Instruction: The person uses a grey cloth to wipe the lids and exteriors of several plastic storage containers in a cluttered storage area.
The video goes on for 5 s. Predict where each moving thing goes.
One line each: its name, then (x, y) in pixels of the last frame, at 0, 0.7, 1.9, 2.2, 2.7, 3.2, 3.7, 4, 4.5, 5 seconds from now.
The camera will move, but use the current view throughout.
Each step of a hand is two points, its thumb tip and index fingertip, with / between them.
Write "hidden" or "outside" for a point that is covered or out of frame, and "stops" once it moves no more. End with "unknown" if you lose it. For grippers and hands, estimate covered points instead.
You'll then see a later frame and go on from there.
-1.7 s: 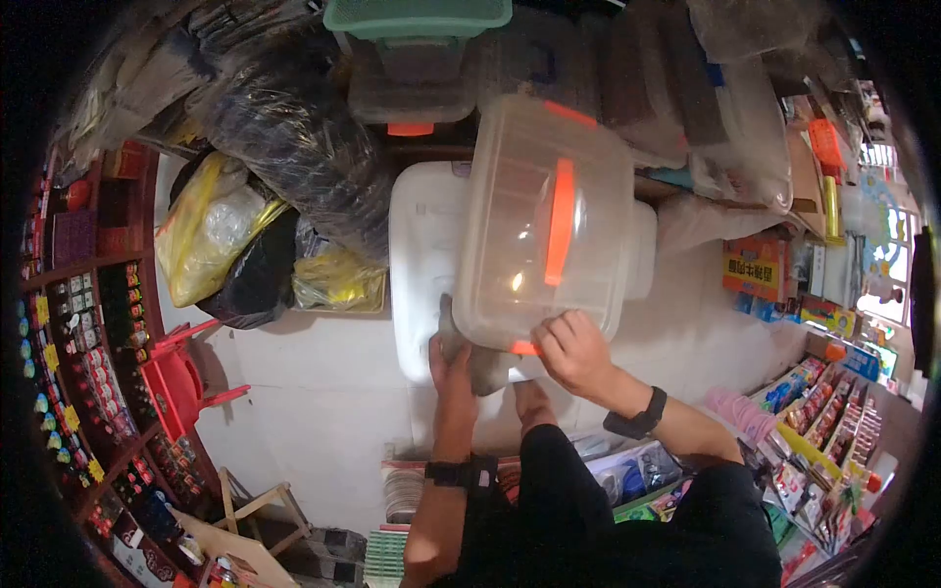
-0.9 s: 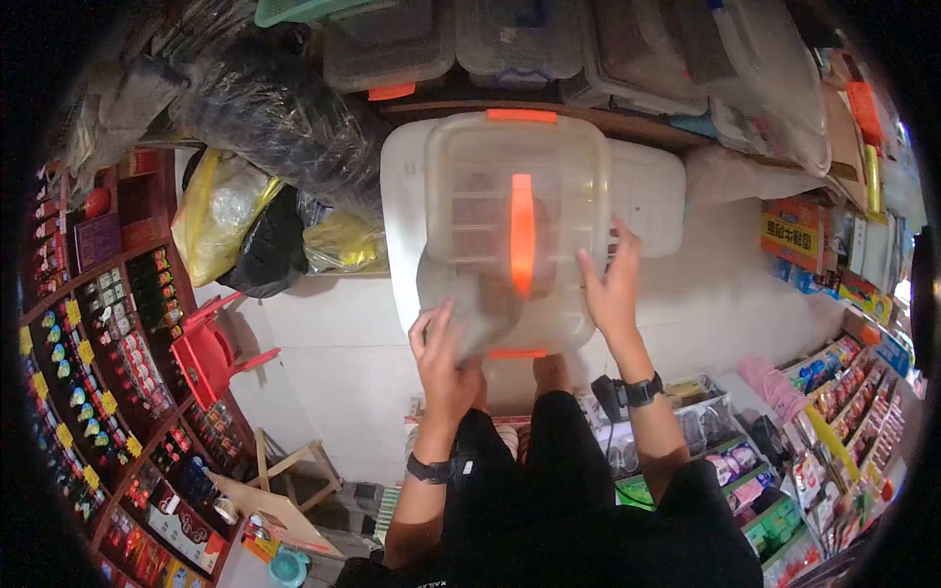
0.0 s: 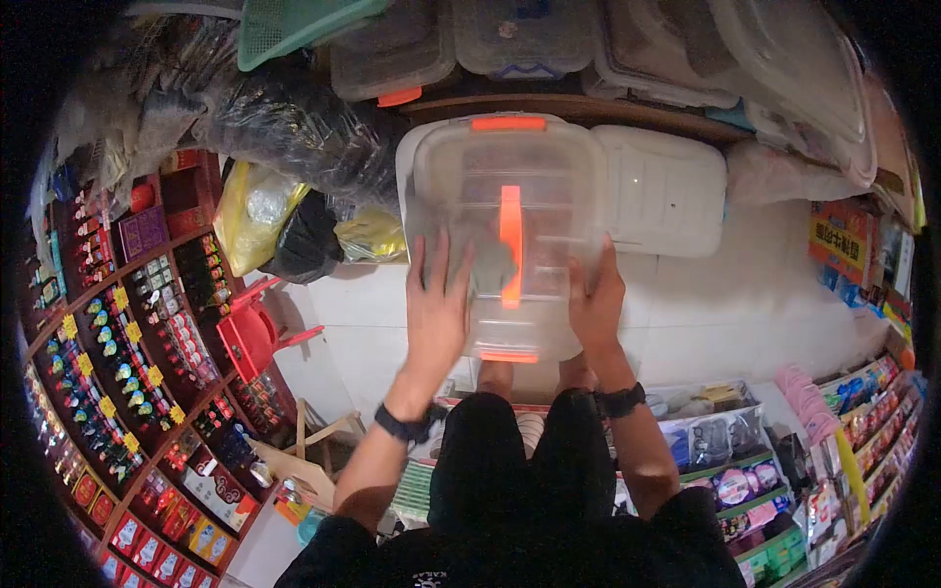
grey cloth: (459, 253) (463, 181) (489, 183) (466, 186) (502, 183) (488, 173) (366, 275) (353, 241) (491, 218) (469, 301)
left hand: (457, 295)/(470, 245) (501, 209)/(487, 157) (539, 252)/(559, 203) (507, 238)/(501, 185) (576, 265)/(591, 211) (567, 208)/(559, 152) (323, 308)/(307, 281) (358, 284)/(336, 255) (562, 257)/(564, 212) (490, 382)/(504, 360)
right hand: (571, 263)/(600, 233) (567, 261)/(598, 231) (559, 268)/(585, 240) (555, 259)/(585, 231) (552, 275)/(574, 241) (557, 268)/(585, 233) (550, 262)/(586, 230) (549, 262)/(585, 228) (556, 265)/(577, 236) (578, 260)/(586, 227)

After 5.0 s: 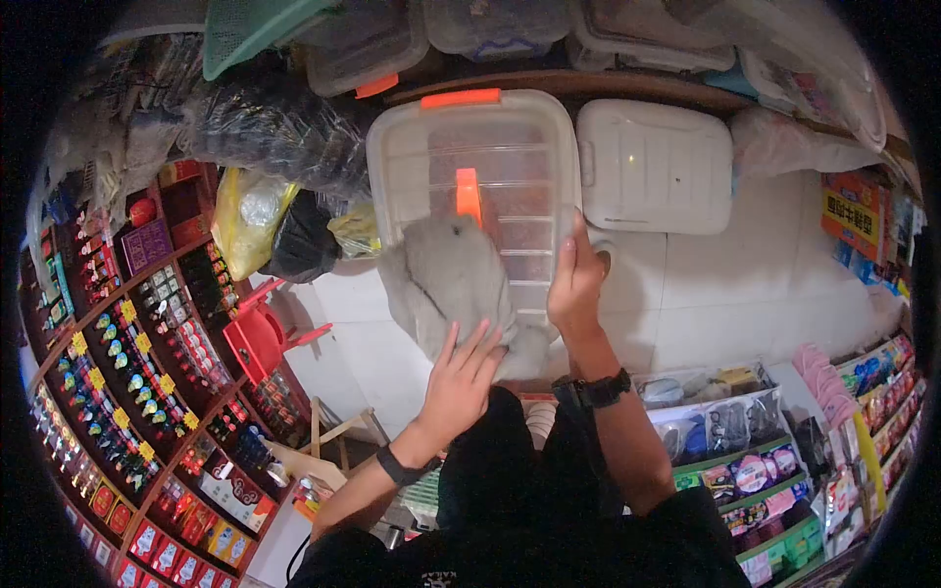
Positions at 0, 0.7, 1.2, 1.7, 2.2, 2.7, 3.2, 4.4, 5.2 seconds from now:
clear storage box with orange handle and latches: (473, 218) (472, 223) (473, 221) (472, 221) (477, 218) (471, 224) (477, 223) (472, 223) (492, 216)
grey cloth: (456, 291) (297, 288) (427, 297) (455, 247) (454, 285) (367, 373) (417, 323) (386, 195) (414, 320)
left hand: (483, 376)/(496, 352) (309, 333)/(281, 304) (442, 354)/(454, 328) (502, 269)/(490, 218) (506, 356)/(515, 343) (329, 412)/(305, 390) (407, 356)/(414, 323) (362, 234)/(371, 189) (411, 348)/(394, 317)
right hand: (568, 239)/(576, 203) (566, 237)/(570, 208) (568, 239)/(575, 207) (571, 242)/(568, 219) (553, 243)/(560, 232) (534, 240)/(553, 233) (533, 238)/(554, 234) (535, 236)/(555, 232) (544, 246)/(557, 244)

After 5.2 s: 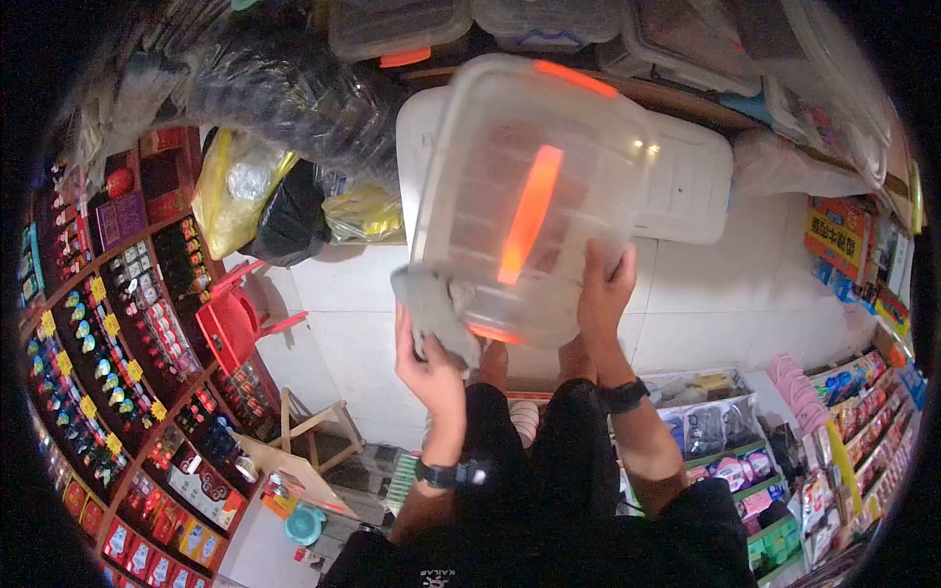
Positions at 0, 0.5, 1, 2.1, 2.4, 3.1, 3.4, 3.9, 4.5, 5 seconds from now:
clear storage box with orange handle and latches: (532, 206) (520, 197) (500, 204) (502, 202) (505, 200) (505, 230) (501, 218) (484, 220) (469, 215) (463, 215)
grey cloth: (434, 312) (378, 252) (391, 239) (374, 198) (435, 296) (387, 266) (371, 206) (478, 356) (411, 200) (447, 226)
left hand: (429, 342)/(410, 307) (372, 271)/(359, 244) (374, 273)/(367, 227) (380, 234)/(383, 189) (439, 332)/(433, 286) (385, 300)/(376, 255) (364, 244)/(363, 199) (478, 385)/(473, 346) (429, 271)/(438, 196) (529, 304)/(543, 269)
right hand: (585, 242)/(594, 242) (550, 282)/(532, 281) (426, 141)/(421, 96) (412, 154)/(434, 116) (413, 154)/(436, 116) (486, 132)/(532, 125) (521, 119)/(547, 146) (530, 124)/(540, 143) (524, 132)/(531, 163) (551, 122)/(527, 144)

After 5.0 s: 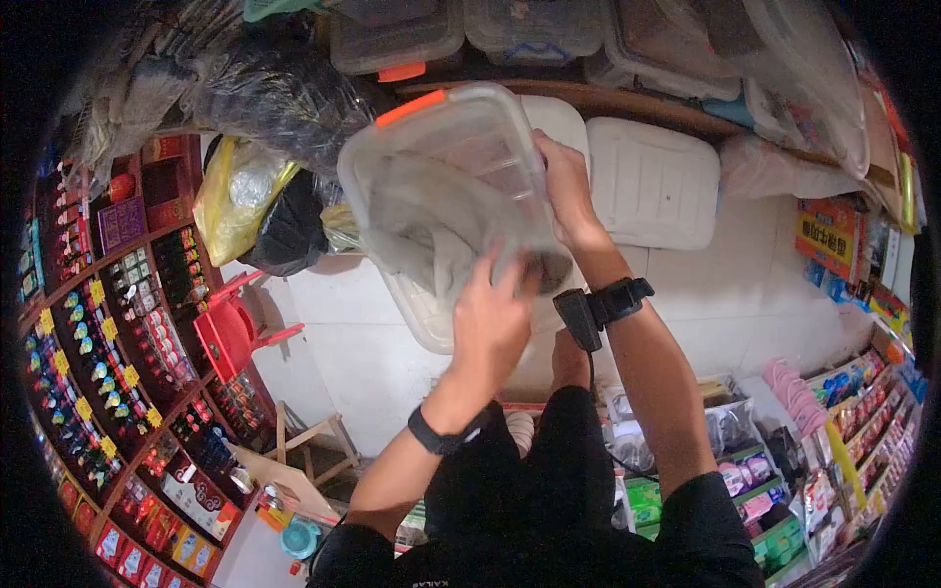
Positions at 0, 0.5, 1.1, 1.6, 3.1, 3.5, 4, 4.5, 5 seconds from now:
clear storage box with orange handle and latches: (456, 218) (456, 221) (459, 217) (469, 214) (436, 213) (439, 215) (528, 158) (548, 30) outside
grey cloth: (441, 228) (335, 348) (363, 188) (422, 147) (371, 319) (379, 331) (425, 293) (435, 154) (452, 81)
left hand: (519, 301)/(531, 267) (293, 392)/(278, 349) (450, 158)/(434, 110) (546, 155)/(539, 120) (356, 348)/(364, 319) (370, 345)/(356, 308) (414, 314)/(408, 264) (419, 166)/(399, 121) (426, 81)/(408, 49)
right hand: (537, 130)/(516, 152) (537, 133)/(525, 159) (538, 132)/(533, 166) (562, 148)/(536, 162) (541, 142)/(524, 179) (525, 183)/(532, 186) (635, 165)/(640, 151) (704, 66)/(666, 45) (635, 92)/(648, 81)

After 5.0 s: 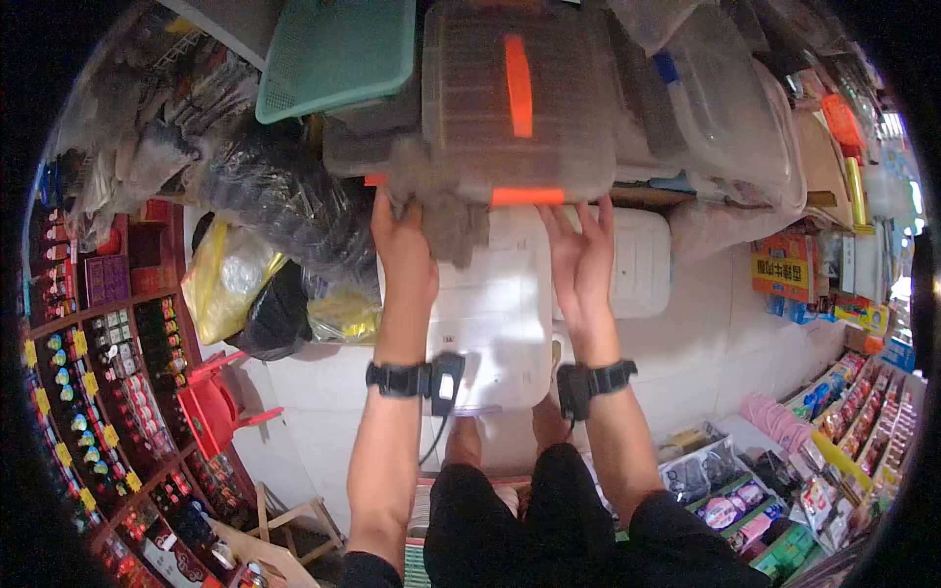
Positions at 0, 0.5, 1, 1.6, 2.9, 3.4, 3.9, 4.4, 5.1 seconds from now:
clear storage box with orange handle and latches: (518, 100) (504, 81) (543, 138) stops
grey cloth: (437, 203) (407, 356) (423, 409) (513, 391) (385, 458) (435, 324) (453, 322) (540, 361) (401, 317)
clear container with blue latches: (720, 106) (720, 106) (720, 106) (697, 89) (481, 326) (488, 314) (487, 318) (471, 325) (448, 303)
left hand: (417, 204)/(400, 171) (389, 366)/(371, 339) (413, 421)/(402, 394) (502, 408)/(475, 385) (356, 467)/(340, 458) (463, 344)/(437, 317) (485, 342)/(454, 315) (562, 378)/(544, 349) (400, 332)/(373, 327)
right hand: (583, 206)/(595, 187) (569, 135)/(574, 115) (587, 261)/(585, 250) (781, 166)/(739, 160) (563, 354)/(564, 326) (564, 328)/(567, 306) (560, 332)/(563, 307) (576, 306)/(562, 307) (540, 316)/(537, 305)

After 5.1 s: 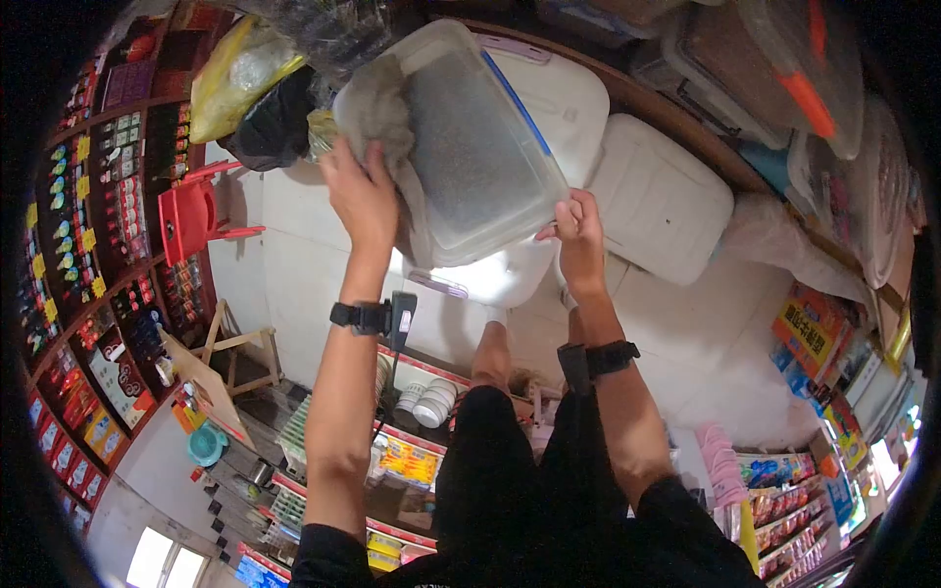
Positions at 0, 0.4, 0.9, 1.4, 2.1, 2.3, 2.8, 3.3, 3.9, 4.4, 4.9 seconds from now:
grey cloth: (382, 132) (467, 204) (497, 218) (487, 228) (396, 158) (435, 168) (555, 291) (426, 205) (479, 286) (403, 250) (489, 288)
clear container with blue latches: (453, 143) (451, 137) (477, 164) (471, 174) (485, 163) (472, 164) (462, 186) stops
left hand: (372, 149)/(344, 134) (490, 244)/(463, 213) (508, 276)/(487, 240) (499, 275)/(465, 242) (411, 195)/(377, 168) (459, 216)/(432, 176) (555, 343)/(555, 303) (466, 246)/(437, 205) (473, 320)/(490, 298) (383, 279)/(388, 247) (511, 320)/(519, 296)
right hand: (557, 201)/(561, 190) (557, 211)/(554, 202) (568, 233)/(578, 236) (476, 80)/(492, 51) (577, 175)/(597, 168) (563, 181)/(571, 173) (582, 166)/(562, 180) stops

